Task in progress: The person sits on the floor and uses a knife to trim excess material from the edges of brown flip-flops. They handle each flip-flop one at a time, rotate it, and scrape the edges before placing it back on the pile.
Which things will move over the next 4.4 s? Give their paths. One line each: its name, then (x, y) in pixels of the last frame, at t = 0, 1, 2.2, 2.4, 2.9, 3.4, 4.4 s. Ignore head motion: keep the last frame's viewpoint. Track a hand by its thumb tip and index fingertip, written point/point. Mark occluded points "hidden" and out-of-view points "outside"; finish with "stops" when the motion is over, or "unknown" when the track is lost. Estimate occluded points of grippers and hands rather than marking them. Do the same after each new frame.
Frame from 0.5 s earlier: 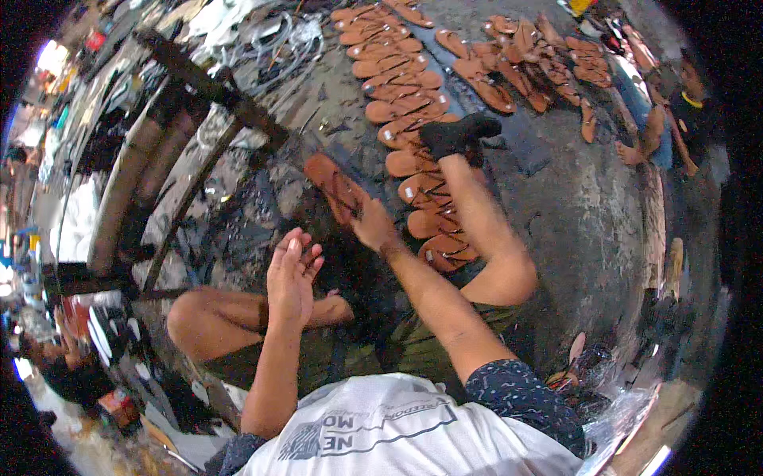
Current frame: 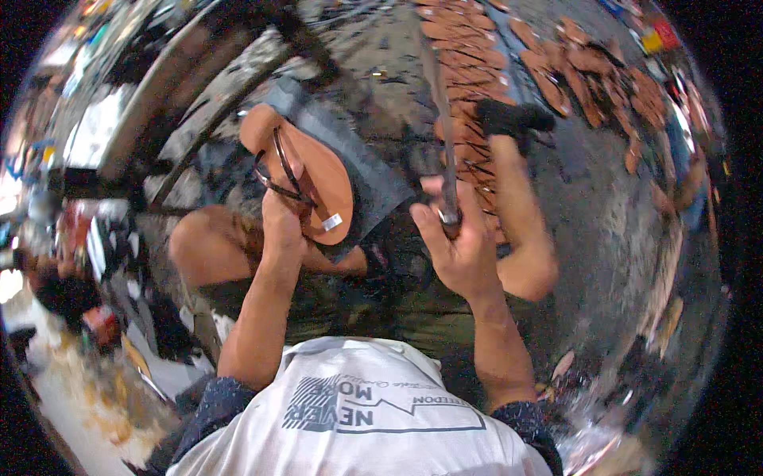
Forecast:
brown flip-flop with dark straps: (298, 174) (246, 234) (276, 279) (282, 294) (316, 255) (267, 205) (286, 212)
long-bladed knife: (445, 143) hidden (350, 239) (303, 228) (382, 93) (343, 207) (282, 96)
left hand: (294, 159)/(303, 157) (248, 233)/(251, 218) (239, 219)/(266, 219) (261, 238)/(279, 236) (257, 201)/(296, 195) (271, 202)/(290, 189) (332, 254)/(323, 235)
right hand: (415, 212)/(423, 190) (322, 244)/(304, 226) (338, 244)/(337, 223) (344, 247)/(336, 228) (347, 154)/(352, 155) (369, 244)/(375, 230) (280, 160)/(286, 155)

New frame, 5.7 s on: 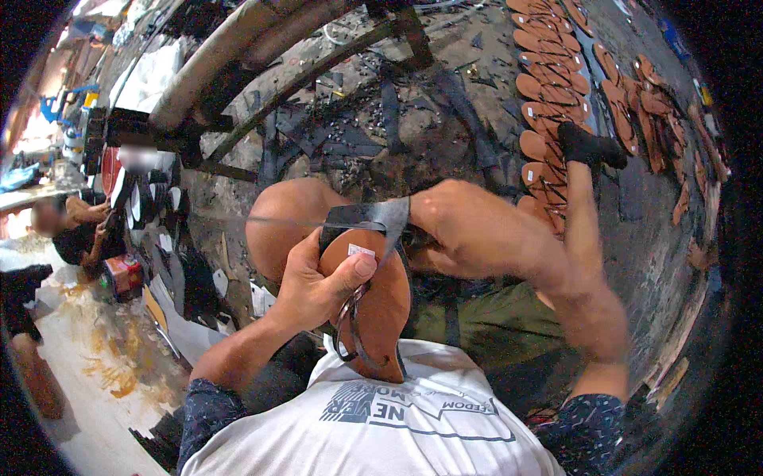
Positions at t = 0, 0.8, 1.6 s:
brown flip-flop with dark straps: (371, 300) (373, 169) (351, 211)
long-bladed knife: (312, 224) (466, 219) (416, 111)
left hand: (370, 261)/(366, 231) (370, 174)/(394, 159) (353, 228)/(361, 213)
right hand: (424, 249)/(403, 226) (469, 242)/(477, 220) (399, 187)/(407, 178)

